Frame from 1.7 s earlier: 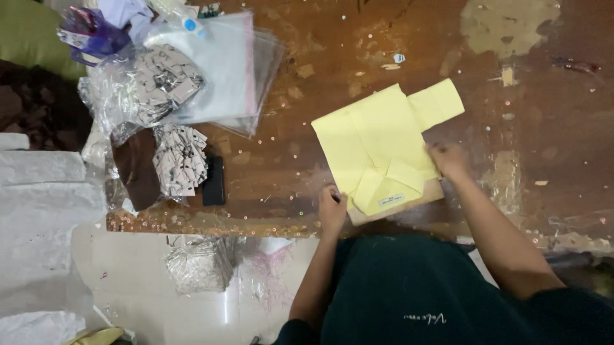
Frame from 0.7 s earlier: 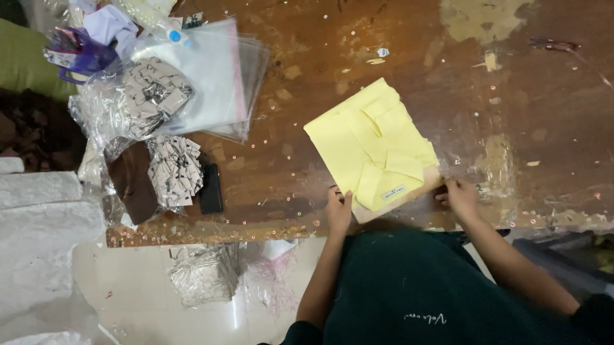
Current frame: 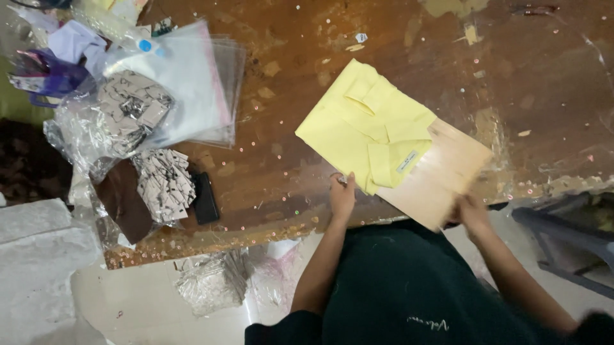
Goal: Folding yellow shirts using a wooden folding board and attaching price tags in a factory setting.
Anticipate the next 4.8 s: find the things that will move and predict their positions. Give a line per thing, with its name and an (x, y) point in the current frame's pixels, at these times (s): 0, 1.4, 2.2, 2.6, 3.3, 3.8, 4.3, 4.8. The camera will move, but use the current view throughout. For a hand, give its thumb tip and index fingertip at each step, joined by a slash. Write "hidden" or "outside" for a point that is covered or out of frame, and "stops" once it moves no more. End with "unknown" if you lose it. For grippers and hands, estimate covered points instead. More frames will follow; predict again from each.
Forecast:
folded yellow shirt: (366, 127) (310, 150) stops
wooden folding board: (432, 172) (482, 104) stops
price tag with black string: hidden hidden hidden (225, 167) (333, 186) (368, 217) (372, 217) (375, 204)
left hand: (350, 173)/(341, 176) (265, 202)/(267, 205) (180, 187)/(169, 179) (235, 173)/(222, 156) (329, 182)/(334, 176) (364, 226)/(368, 213) (334, 198)/(334, 189) (334, 195)/(331, 195)
right hand: (460, 196)/(461, 196) (323, 185)/(320, 162) (321, 181)/(320, 158) (323, 182)/(322, 160) (355, 189)/(353, 197) (377, 162)/(376, 168) (333, 197)/(334, 197) (342, 204)/(341, 203)

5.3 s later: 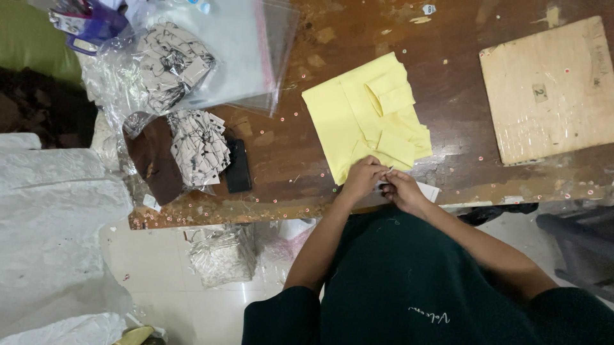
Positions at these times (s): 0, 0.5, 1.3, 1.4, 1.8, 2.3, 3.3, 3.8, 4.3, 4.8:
price tag with black string: (427, 192) (431, 194) (417, 193) (415, 193) (408, 193) (400, 187) (398, 188) (398, 186) (401, 184) (409, 203)
left hand: (383, 174)/(387, 172) (384, 163)/(382, 160) (389, 167)/(386, 150) (386, 167)/(384, 151) (379, 164)/(372, 142) (391, 175)/(390, 150) (392, 174)/(390, 150) (395, 170)/(394, 156) (386, 162)/(388, 152) (385, 164)/(383, 143)
right hand: (388, 175)/(387, 176) (393, 183)/(388, 176) (415, 183)/(413, 180) (411, 187)/(413, 186) (407, 188)/(406, 185) (401, 171)/(399, 167) (397, 171)/(396, 168) (397, 170)/(396, 168) (406, 186)/(408, 172) (413, 208)/(417, 199)

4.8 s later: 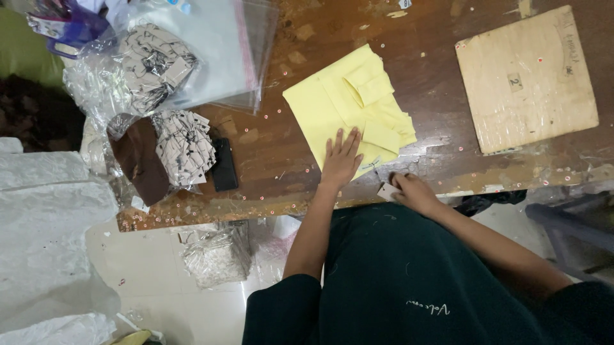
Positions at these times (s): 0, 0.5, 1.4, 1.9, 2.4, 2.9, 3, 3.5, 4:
folded yellow shirt: (348, 109) (343, 113) (347, 117) (347, 118) (355, 117) (352, 114) (353, 112) (359, 117) (358, 112)
price tag with black string: (389, 193) (386, 135) hidden hidden hidden hidden hidden hidden hidden
left hand: (362, 154)/(360, 133) (356, 167)/(360, 141) (359, 165)/(359, 160) (361, 167)/(356, 150) (366, 169)/(363, 148) (367, 125)/(384, 96) (372, 108)/(386, 92) (365, 123)/(377, 101) (365, 130)/(378, 111)
right hand: (393, 197)/(396, 188) (391, 140)/(385, 128) (371, 150)/(373, 145) (384, 167)/(380, 160) (378, 180)/(381, 154) (395, 121)/(401, 116) (396, 117)/(401, 114) (412, 137)/(417, 131) (361, 182)/(355, 156)

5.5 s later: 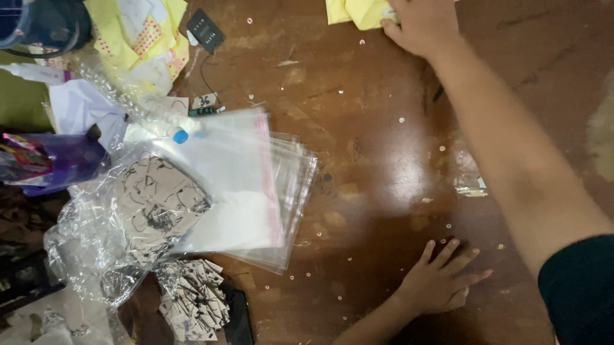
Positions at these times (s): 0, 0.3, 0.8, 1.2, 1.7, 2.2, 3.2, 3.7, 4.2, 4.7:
left hand: (467, 292)/(488, 273) (449, 305)/(466, 287) outside outside outside outside outside outside outside outside

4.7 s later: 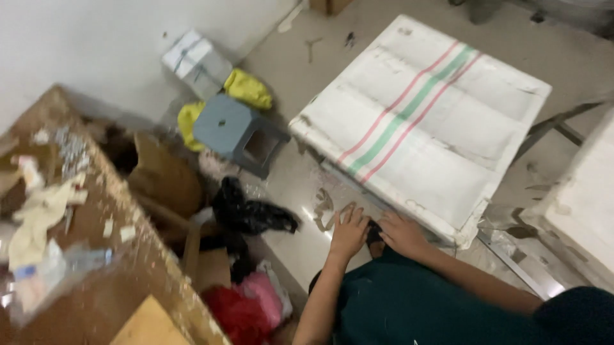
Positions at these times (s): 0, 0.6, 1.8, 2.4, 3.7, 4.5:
left hand: (367, 233)/(368, 221) (280, 339)/(270, 330) outside outside outside outside
right hand: (379, 236)/(377, 226) (293, 326)/(273, 323) outside outside outside outside

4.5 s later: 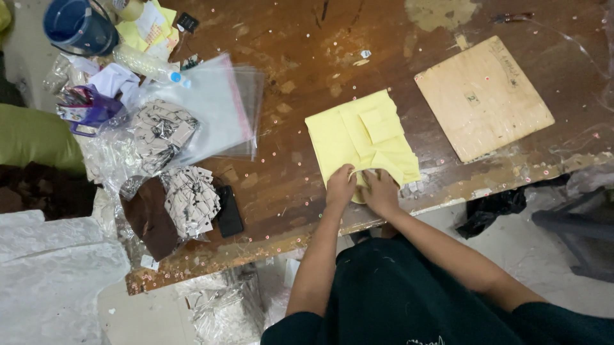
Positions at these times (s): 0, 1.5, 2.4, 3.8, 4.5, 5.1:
folded yellow shirt: (361, 142) (359, 143) (349, 133) stops
price tag with black string: hidden (362, 161) (357, 151) (344, 159) (347, 162) (350, 165)
left hand: (354, 176)/(354, 170) (365, 182)/(359, 171) (378, 180)/(370, 148) (357, 177)/(360, 160) (360, 175)/(355, 155) (353, 158)/(348, 140)
right hand: (361, 189)/(364, 173) (379, 168)/(378, 155) (387, 130)/(392, 112) (374, 175)/(369, 157) (371, 173)/(369, 156) (355, 156)/(355, 134)

